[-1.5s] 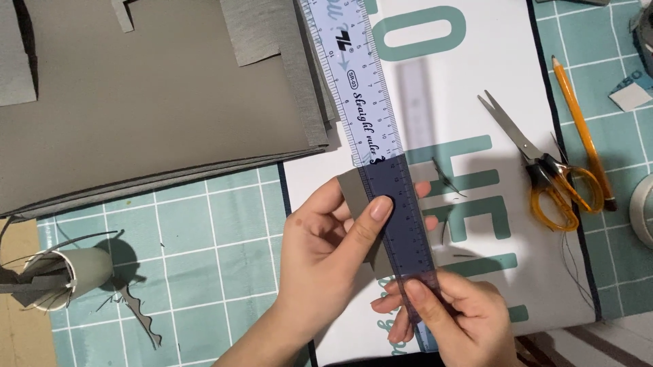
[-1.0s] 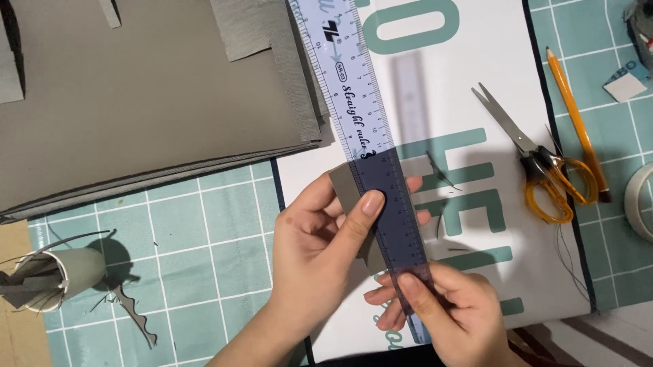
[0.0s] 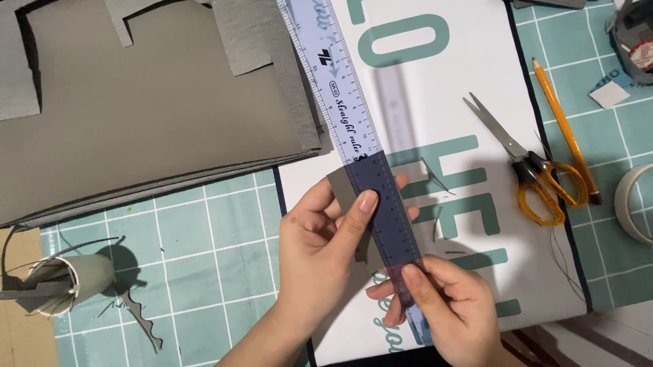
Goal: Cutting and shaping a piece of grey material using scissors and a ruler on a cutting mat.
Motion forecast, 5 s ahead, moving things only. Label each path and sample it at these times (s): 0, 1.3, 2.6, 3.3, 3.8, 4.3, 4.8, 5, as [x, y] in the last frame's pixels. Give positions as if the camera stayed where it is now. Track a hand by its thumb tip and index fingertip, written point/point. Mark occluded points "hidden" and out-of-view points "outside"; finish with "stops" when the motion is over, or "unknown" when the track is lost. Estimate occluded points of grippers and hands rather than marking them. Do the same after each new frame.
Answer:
clear blue plastic ruler: [374, 175] [371, 177] [349, 189] [349, 188] [348, 187] [351, 189] [351, 188] [345, 184]
orange-handled scissors: [530, 166] [531, 167] [451, 322] [448, 321] [451, 319] [447, 318] [446, 316] [455, 306]
rectangular grey piece: [375, 214] [372, 212] [349, 219] [350, 219] [349, 218] [352, 219] [352, 218] [348, 214]
left hand: [371, 196]/[382, 180] [369, 196]/[380, 173] [341, 202]/[359, 169] [343, 201]/[360, 168] [341, 201]/[358, 166] [345, 200]/[360, 171] [344, 200]/[359, 179] [339, 195]/[354, 194]
right hand: [411, 271]/[387, 278] [551, 194]/[566, 175] [426, 349]/[454, 365] [429, 344]/[422, 350] [432, 345]/[428, 347] [430, 341]/[432, 360] [439, 343]/[457, 366] [455, 334]/[460, 357]

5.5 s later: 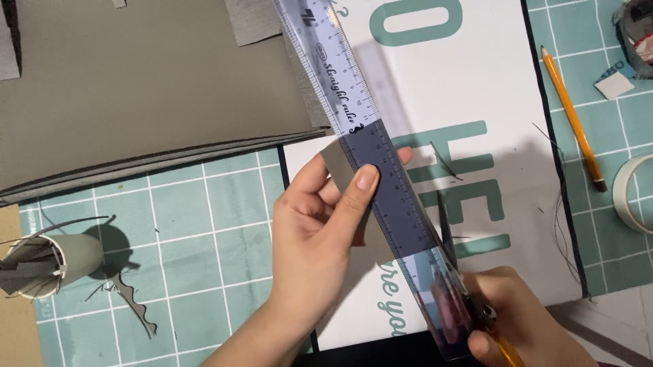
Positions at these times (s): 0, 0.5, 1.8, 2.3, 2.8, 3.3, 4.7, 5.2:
clear blue plastic ruler: [375, 161] [381, 163] [385, 161] [386, 162] [385, 163] [392, 165] [535, 100] [535, 100]
orange-handled scissors: [471, 296] [466, 293] [466, 284] [465, 281] [463, 278] [466, 268] [518, 241] [459, 293]
rectangular grey piece: [380, 193] [387, 197] [390, 200] [393, 199] [392, 199] [397, 201] [395, 194] [400, 207]
left hand: [370, 170]/[383, 152] [376, 176]/[388, 165] [383, 181]/[377, 212] [383, 181]/[375, 214] [385, 182]/[381, 207] [390, 185]/[401, 188] [386, 189]/[347, 227] [393, 200]/[375, 216]
right hand: [460, 329]/[454, 337] [455, 326]/[434, 334] [442, 317]/[459, 326] [446, 314]/[463, 326] [432, 317]/[478, 328] [451, 305]/[441, 313] [496, 267]/[489, 254] [444, 327]/[449, 342]

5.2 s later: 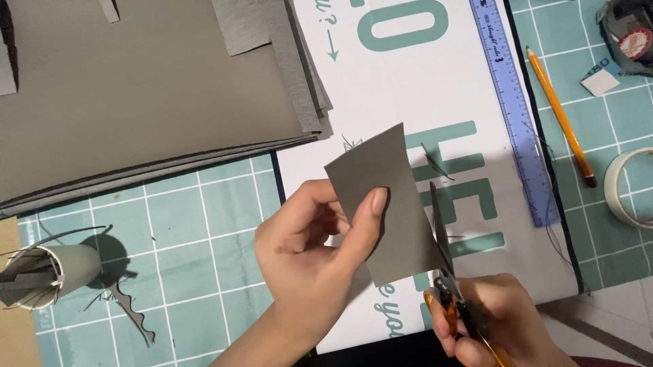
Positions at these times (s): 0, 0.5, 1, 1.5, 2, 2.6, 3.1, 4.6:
orange-handled scissors: [452, 291] [451, 290] [448, 289] [445, 288] [444, 288] [444, 288] [434, 286] [447, 277]
rectangular grey piece: [386, 206] [387, 208] [385, 206] [383, 206] [381, 206] [380, 205] [375, 216] [396, 232]
left hand: [379, 200]/[361, 216] [381, 203]/[362, 218] [378, 201]/[361, 215] [376, 199]/[357, 213] [376, 200]/[357, 212] [373, 199]/[358, 209] [365, 190]/[369, 218] [390, 205]/[368, 249]
right hand: [439, 326]/[444, 340] [444, 335]/[448, 348] [441, 331]/[446, 346] [439, 333]/[446, 348] [438, 331]/[448, 352] [434, 328]/[444, 347] [421, 323]/[436, 334] [443, 315]/[431, 334]

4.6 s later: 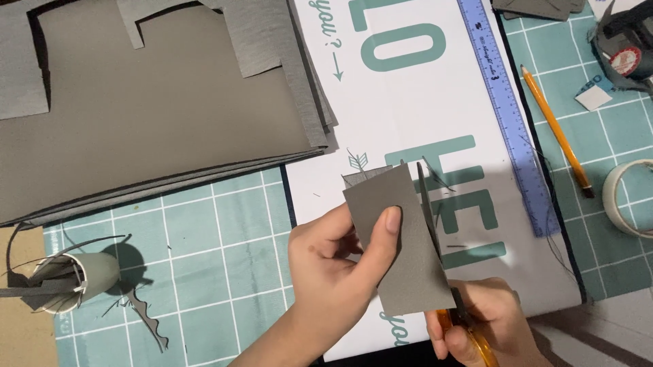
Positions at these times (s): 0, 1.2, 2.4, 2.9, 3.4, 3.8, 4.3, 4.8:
orange-handled scissors: [449, 285] [453, 272] [483, 244] [516, 228] [567, 204] [460, 276] [455, 276] [456, 271]
rectangular grey piece: [398, 241] [403, 247] [394, 235] [417, 246] [416, 231] [411, 244] [411, 245] [407, 257]
left hand: [392, 215]/[373, 256] [396, 221]/[372, 262] [386, 217]/[374, 256] [412, 226]/[387, 265] [401, 208]/[402, 239] [402, 216]/[377, 253] [403, 218]/[370, 256] [403, 220]/[370, 257]
right hand: [445, 321]/[435, 342] [440, 316]/[434, 331] [500, 278]/[457, 315] [448, 269]/[449, 273] [494, 234]/[491, 255] [474, 271]/[474, 337] [437, 304]/[448, 327] [476, 312]/[437, 323]

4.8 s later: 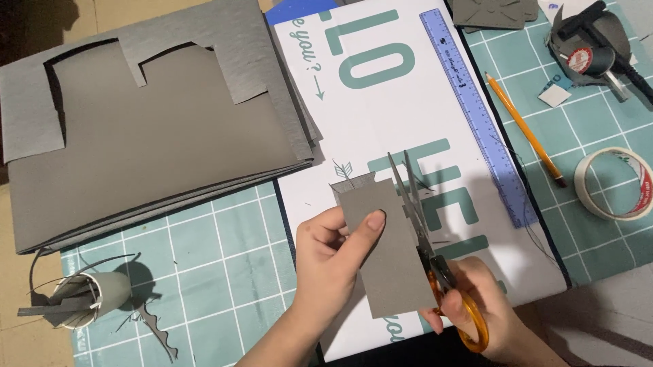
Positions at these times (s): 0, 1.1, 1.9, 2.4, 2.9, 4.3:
orange-handled scissors: [431, 260] [431, 265] [468, 239] [512, 185] [516, 189] [516, 189]
rectangular grey piece: [386, 250] [394, 248] [363, 212] [363, 217] [290, 252] [311, 231]
grey piece with a scalloped edge: [353, 186] [353, 186] [353, 186] [353, 186] [353, 186] [396, 195]
left hand: [380, 217]/[353, 253] [385, 222]/[370, 254] [351, 201]/[347, 217] [359, 201]/[341, 213] [287, 239]/[277, 249] [290, 216]/[274, 196]
right hand: [449, 294]/[423, 312] [425, 308]/[430, 318] [460, 265]/[451, 275] [500, 217]/[528, 216] [396, 222]/[416, 195] [414, 237]/[388, 184]

